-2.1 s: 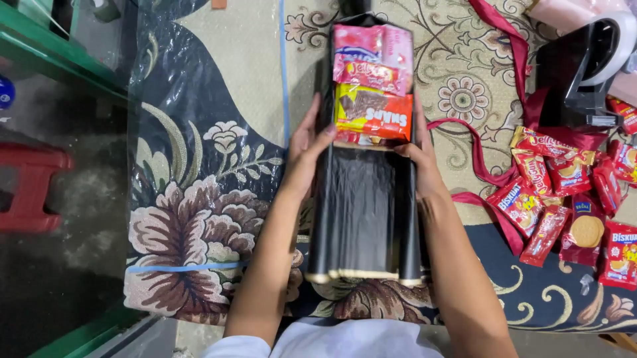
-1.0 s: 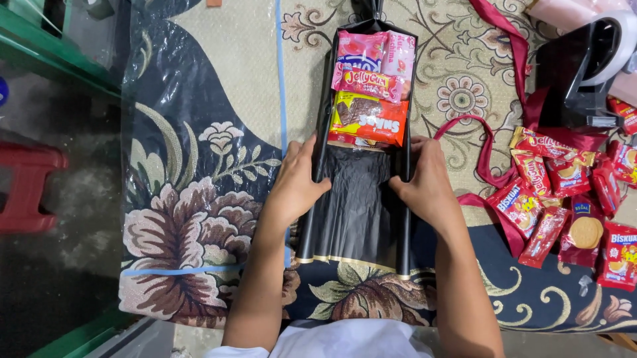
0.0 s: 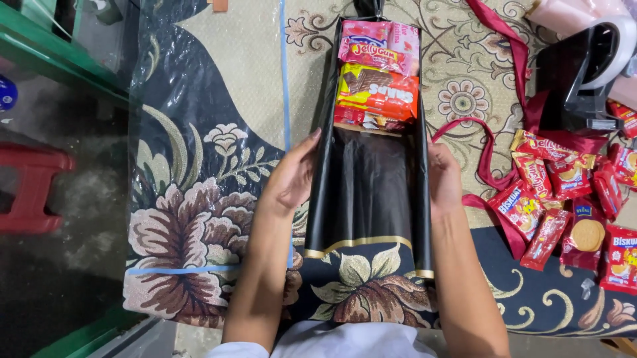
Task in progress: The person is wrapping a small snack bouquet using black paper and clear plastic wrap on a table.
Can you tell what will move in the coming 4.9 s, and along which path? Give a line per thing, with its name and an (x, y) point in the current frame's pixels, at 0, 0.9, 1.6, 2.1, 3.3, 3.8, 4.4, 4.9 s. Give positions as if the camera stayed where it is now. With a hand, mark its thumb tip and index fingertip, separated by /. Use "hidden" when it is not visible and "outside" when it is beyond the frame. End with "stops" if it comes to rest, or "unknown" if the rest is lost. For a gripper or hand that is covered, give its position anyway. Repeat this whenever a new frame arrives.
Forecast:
left hand: (316, 131)/(325, 136) (338, 141)/(342, 161) (350, 155)/(353, 156) (355, 152)/(355, 160) (336, 166)/(324, 154) (343, 162)/(329, 141) (357, 154)/(347, 144) (359, 155)/(348, 143)
right hand: (423, 144)/(412, 136) (392, 155)/(385, 163) (380, 164)/(378, 163) (381, 160)/(375, 171) (365, 192)/(386, 156) (359, 186)/(384, 144) (359, 178)/(374, 143) (359, 179)/(373, 143)

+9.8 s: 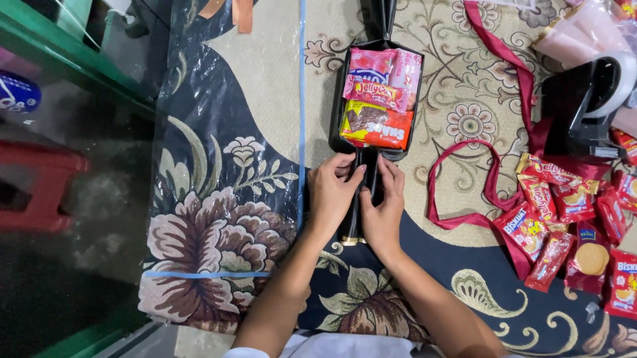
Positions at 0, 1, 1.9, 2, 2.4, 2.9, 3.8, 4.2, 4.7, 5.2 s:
snack bouquet in black paper: (378, 108) (377, 110) (377, 112) (378, 113) (378, 113) (378, 112) (382, 120) (380, 119) (371, 125) (364, 126)
left hand: (365, 167)/(355, 154) (375, 172)/(363, 159) (363, 176)/(363, 159) (363, 176)/(363, 160) (362, 177)/(359, 168) (364, 187)/(361, 179) (365, 183)/(373, 185) (366, 180)/(375, 181) (362, 187)/(371, 192) (362, 190)/(365, 190)
right hand: (366, 191)/(381, 154) (377, 178)/(366, 169) (380, 179)/(371, 167) (379, 179)/(371, 169) (374, 181)/(373, 169) (373, 165)/(365, 169) (407, 179)/(380, 179) (373, 168)/(382, 176) (453, 162)/(449, 154) (631, 135)/(619, 135)

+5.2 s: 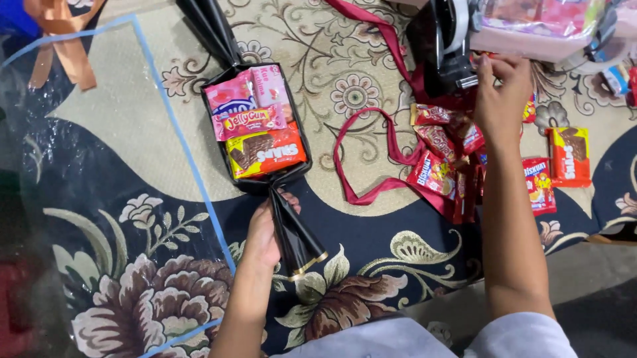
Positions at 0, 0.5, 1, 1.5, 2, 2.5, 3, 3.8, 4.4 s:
snack bouquet in black paper: (256, 133) (255, 132) (254, 131) (256, 131) (257, 132) (265, 123) (268, 120) (267, 124) (266, 127)
piece of clear tape: (474, 60) (477, 65) (477, 96) (477, 97) (379, 124) hidden hidden hidden hidden
left hand: (282, 194)/(284, 195) (282, 195)/(281, 197) (282, 196)/(280, 197) (281, 196)/(280, 198) (283, 193)/(283, 193) (285, 188)/(293, 191) (284, 189)/(294, 185) (284, 189)/(301, 184) (276, 186)/(295, 195)
right hand: (484, 57)/(478, 59) (488, 66)/(476, 79) (478, 99)/(471, 109) (499, 100)/(494, 113) (383, 116)/(380, 123) (255, 188)/(269, 194) (270, 184)/(281, 176) (278, 174)/(280, 177) (266, 190)/(267, 190)

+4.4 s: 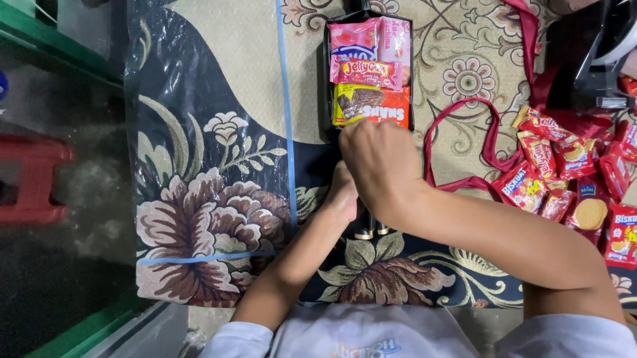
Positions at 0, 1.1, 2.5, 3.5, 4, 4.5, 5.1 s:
left hand: (356, 147)/(372, 162) (367, 152)/(370, 160) (362, 145)/(368, 155) (361, 147)/(378, 157) (362, 150)/(372, 165) (374, 151)/(383, 169) (359, 161)/(360, 159)
right hand: (368, 144)/(367, 145) (365, 144)/(364, 147) (382, 150)/(381, 139) (377, 152)/(378, 139) (375, 142)/(368, 143) (379, 133)/(383, 143) (385, 149)/(366, 149)

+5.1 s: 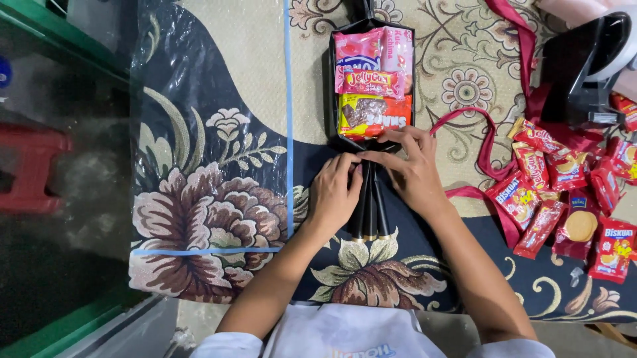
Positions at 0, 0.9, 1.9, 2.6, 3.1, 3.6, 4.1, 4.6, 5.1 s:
left hand: (357, 167)/(358, 165) (358, 165)/(360, 155) (359, 165)/(359, 162) (358, 164)/(359, 161) (357, 165)/(357, 160) (356, 163)/(357, 161) (350, 156)/(356, 129) (343, 151)/(338, 120) (289, 157)/(279, 127)
right hand: (383, 156)/(364, 155) (375, 158)/(365, 157) (377, 158)/(365, 157) (376, 157)/(364, 156) (376, 156)/(364, 157) (379, 156)/(363, 156) (394, 146)/(384, 142) (381, 151)/(375, 141) (385, 152)/(377, 142)

